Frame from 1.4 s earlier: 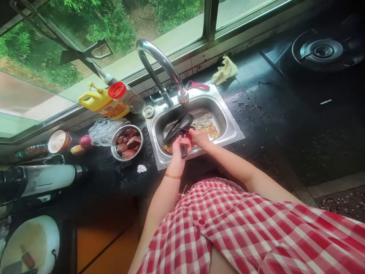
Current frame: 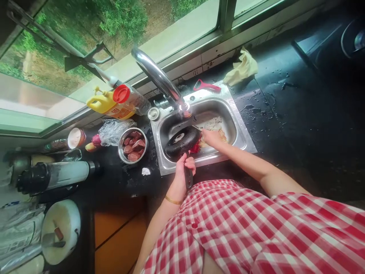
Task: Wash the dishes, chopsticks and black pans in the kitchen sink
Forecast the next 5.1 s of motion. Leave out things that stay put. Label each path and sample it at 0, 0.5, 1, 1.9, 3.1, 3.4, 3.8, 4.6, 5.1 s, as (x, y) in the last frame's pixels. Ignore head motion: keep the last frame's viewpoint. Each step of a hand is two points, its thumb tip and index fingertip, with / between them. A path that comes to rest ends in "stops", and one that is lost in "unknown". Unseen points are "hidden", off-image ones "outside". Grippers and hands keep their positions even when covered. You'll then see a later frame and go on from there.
black frying pan: (183, 142) (183, 143) (180, 143) (180, 143) (179, 139) (179, 142) (180, 141) (191, 132) (189, 131)
small metal scraper: (197, 129) (198, 130) (197, 132) (195, 129) (187, 133) (184, 135) (186, 137) (193, 119) (190, 124)
left hand: (186, 153)/(188, 151) (185, 158)/(188, 156) (184, 164)/(186, 169) (183, 164)/(185, 171) (178, 163)/(178, 158) (180, 163)/(179, 158) (184, 164)/(184, 158) (163, 132)/(171, 128) (180, 142)/(178, 142)
right hand: (199, 139)/(199, 138) (201, 141)/(200, 140) (203, 141)/(201, 139) (197, 136)/(197, 136) (191, 148)/(191, 148) (190, 141)/(187, 140) (190, 141)/(188, 141) (197, 121)/(198, 123) (196, 126)/(197, 131)

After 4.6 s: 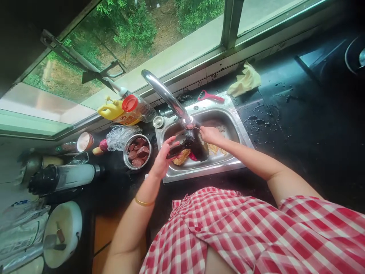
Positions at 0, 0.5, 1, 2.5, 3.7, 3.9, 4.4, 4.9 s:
left hand: (168, 143)/(175, 138) (184, 153)/(181, 152) (164, 133)/(168, 139) (172, 133)/(175, 144) (168, 135)/(172, 147) (168, 136)/(171, 148) (168, 136)/(171, 147) (165, 137)/(169, 148)
right hand: (200, 131)/(201, 132) (200, 135)/(200, 140) (203, 127)/(199, 123) (199, 131)/(200, 131) (196, 129)/(196, 130) stops

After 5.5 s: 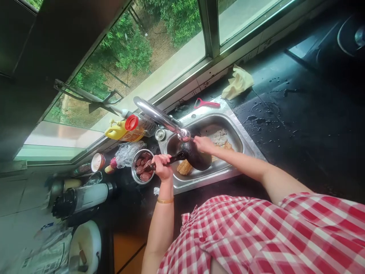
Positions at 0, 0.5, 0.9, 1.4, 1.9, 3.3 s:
small metal scraper: hidden (189, 152) (193, 159) (198, 152) hidden (195, 151)
left hand: (155, 157)/(163, 166) (155, 182)/(162, 187) (173, 196)/(185, 194) (196, 191)/(201, 188) (193, 190)/(198, 192) (196, 191)/(199, 191)
right hand: (194, 143)/(195, 145) (197, 155)/(196, 154) (198, 162)/(193, 160) (198, 151)/(197, 150) (194, 156)/(190, 153) (195, 152)/(189, 147)

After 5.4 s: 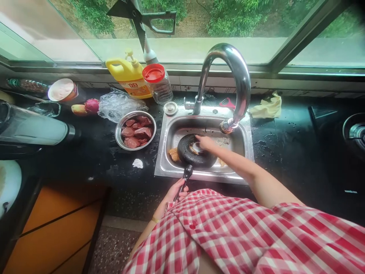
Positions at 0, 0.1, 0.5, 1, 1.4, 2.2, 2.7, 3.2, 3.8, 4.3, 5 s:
right hand: (200, 143)/(195, 137) (194, 147)/(186, 140) (194, 145)/(186, 139) (195, 140)/(188, 135) (195, 139)/(187, 135) (195, 144)/(188, 137) (198, 143)/(192, 135) (195, 144)/(189, 137) (196, 146)/(189, 139) (199, 145)/(194, 138) (204, 145)/(200, 137)

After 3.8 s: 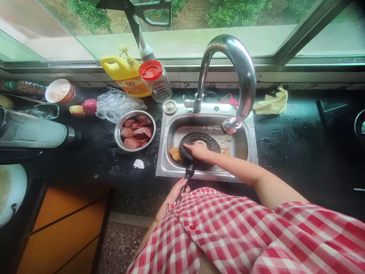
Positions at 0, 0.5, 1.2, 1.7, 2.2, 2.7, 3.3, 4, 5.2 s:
small metal scraper: hidden hidden hidden (194, 146) (193, 146) (197, 143) (193, 145) hidden (214, 148)
right hand: (198, 145)/(190, 138) (201, 145)/(195, 137) (206, 144)/(202, 136) (199, 143)/(193, 136) (198, 143)/(192, 136) (202, 141)/(194, 136) (200, 143)/(193, 135) (201, 152)/(191, 145) (220, 164)/(213, 153)

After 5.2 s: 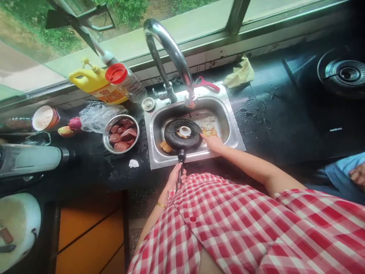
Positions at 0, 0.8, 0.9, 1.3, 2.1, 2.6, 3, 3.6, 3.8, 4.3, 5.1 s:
black frying pan: (183, 135) (180, 133) (181, 132) (185, 131) (184, 126) (195, 131) (201, 131) (199, 127) (203, 129) (204, 133) (210, 127)
small metal scraper: (197, 132) (196, 123) (198, 128) (185, 134) (177, 128) (183, 123) (189, 118) (192, 114) (193, 113) (204, 118) (201, 111)
left hand: (183, 162)/(184, 163) (179, 159)/(186, 160) (182, 158)/(186, 163) (192, 140)/(194, 142) (175, 135)/(178, 138) (190, 135)/(191, 137) (183, 124)/(184, 127) (195, 130)/(196, 132) (190, 118)/(190, 120) (195, 117)/(193, 118) (199, 114)/(199, 116)
right hand: (206, 144)/(198, 137) (201, 132)/(199, 123) (199, 139)/(194, 132) (190, 146)/(189, 136) (181, 152)/(183, 151) (210, 167)/(208, 149) (217, 164)/(214, 148) (216, 164)/(214, 150) (215, 164)/(215, 151) (215, 164)/(214, 151) (217, 163)/(218, 152)

